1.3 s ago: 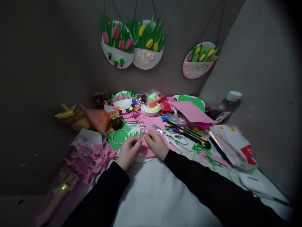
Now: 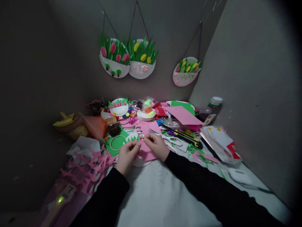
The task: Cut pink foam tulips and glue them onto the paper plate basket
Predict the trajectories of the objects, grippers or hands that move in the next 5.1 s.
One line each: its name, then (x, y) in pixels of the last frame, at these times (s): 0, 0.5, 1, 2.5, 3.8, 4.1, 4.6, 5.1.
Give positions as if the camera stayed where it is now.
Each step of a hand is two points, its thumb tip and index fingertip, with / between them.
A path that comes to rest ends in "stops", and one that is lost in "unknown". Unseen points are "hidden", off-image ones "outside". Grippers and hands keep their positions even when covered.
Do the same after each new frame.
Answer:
white-handled scissors: (166, 139) (166, 139) (164, 139) (150, 162) stops
small pink foam petal: (141, 142) (141, 144) (138, 145) (135, 145) (135, 145) (134, 145) stops
left hand: (142, 144)/(141, 150) (142, 145)/(140, 149) (138, 142)/(138, 145) (133, 141)/(130, 143) (133, 141)/(131, 143) (133, 141)/(131, 143) (132, 141)/(130, 142) (131, 140)/(128, 140)
right hand: (144, 138)/(146, 141) (141, 146)/(143, 149) (167, 145)/(169, 143) (151, 181)/(152, 171) (160, 179)/(154, 171) stops

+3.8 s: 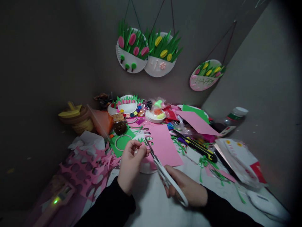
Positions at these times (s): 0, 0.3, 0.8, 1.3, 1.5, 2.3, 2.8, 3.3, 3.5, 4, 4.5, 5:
white-handled scissors: (162, 170) (162, 171) (162, 171) (163, 170) (163, 170) (163, 170) (163, 170) (168, 163) (168, 169) (165, 170) (165, 170) (178, 145)
right hand: (173, 193)/(166, 182) (171, 194)/(167, 183) (171, 194)/(167, 183) (170, 193)/(167, 182) (170, 192)/(167, 182) (170, 193)/(167, 182) (171, 193)/(167, 182) (176, 185)/(172, 174) (177, 190)/(171, 178) (176, 193)/(169, 182) (173, 190)/(171, 179) (185, 152)/(186, 142)

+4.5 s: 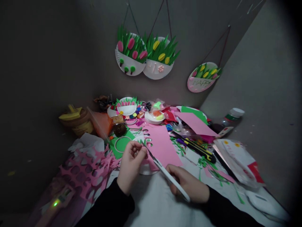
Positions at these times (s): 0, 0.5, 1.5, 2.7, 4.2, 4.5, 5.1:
white-handled scissors: (164, 171) (177, 146) (183, 147) stops
small pink foam petal: (146, 151) (149, 150) (153, 149) (154, 149) (153, 150) stops
small pink foam petal: hidden hidden hidden hidden (138, 148) (147, 153) (149, 152)
left hand: (147, 147)/(142, 148) (149, 148)/(145, 148) (144, 160)/(143, 159) (147, 164)/(147, 160) (138, 143)/(138, 145) (147, 150)/(146, 144) (150, 151)/(148, 158)
right hand: (172, 190)/(170, 180) (184, 153)/(184, 143) (153, 149)/(155, 150) (154, 148)/(156, 150) (154, 148)/(156, 151) (153, 154)/(153, 157) (153, 151)/(155, 152)

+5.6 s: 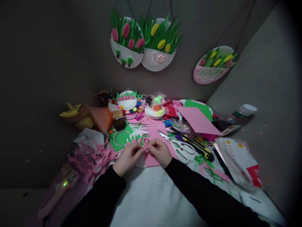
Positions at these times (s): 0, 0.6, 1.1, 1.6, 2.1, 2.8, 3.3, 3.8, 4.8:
small pink foam petal: (143, 149) (143, 150) (144, 150) (144, 151) (145, 152) (145, 152) (145, 151) (144, 150) (140, 155)
left hand: (144, 149)/(143, 154) (147, 151)/(144, 155) (146, 150)/(141, 154) (146, 150)/(141, 154) (148, 153)/(145, 156) (148, 153)/(144, 155) (148, 151)/(144, 154) (145, 149)/(142, 153) (141, 157)/(138, 154)

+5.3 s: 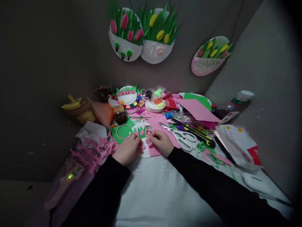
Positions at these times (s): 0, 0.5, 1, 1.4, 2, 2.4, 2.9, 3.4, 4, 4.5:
small pink foam petal: (149, 139) (147, 139) (139, 139) (140, 138) (145, 141) (148, 137) stops
left hand: (142, 150)/(142, 146) (138, 151)/(140, 151) (131, 131)/(131, 129) (132, 132)/(132, 131) (144, 140)/(144, 129) (147, 139)/(145, 128) (147, 138)/(146, 137) (149, 141)/(148, 139) (149, 139)/(147, 141) (148, 139)/(145, 143)
right hand: (148, 137)/(151, 140) (148, 140)/(150, 142) (142, 141)/(142, 144) (142, 141)/(142, 141) (148, 139)/(146, 136) (150, 137)/(151, 136) (153, 138)/(149, 138) (152, 136)/(150, 139) stops

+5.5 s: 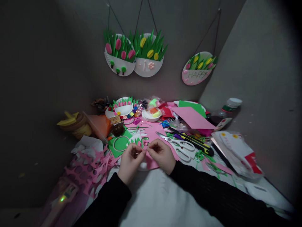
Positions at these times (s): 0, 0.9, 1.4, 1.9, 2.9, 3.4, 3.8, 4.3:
left hand: (146, 151)/(141, 151) (144, 153)/(142, 146) (144, 154)/(143, 154) (143, 151)/(145, 152) (144, 151)/(144, 154) (144, 149)/(143, 154) (143, 148)/(142, 153) (139, 145)/(138, 151)
right hand: (148, 149)/(150, 149) (147, 151)/(145, 151) (144, 151)/(147, 151) (145, 150)/(145, 151) (145, 151)/(145, 153) (145, 151)/(147, 155) stops

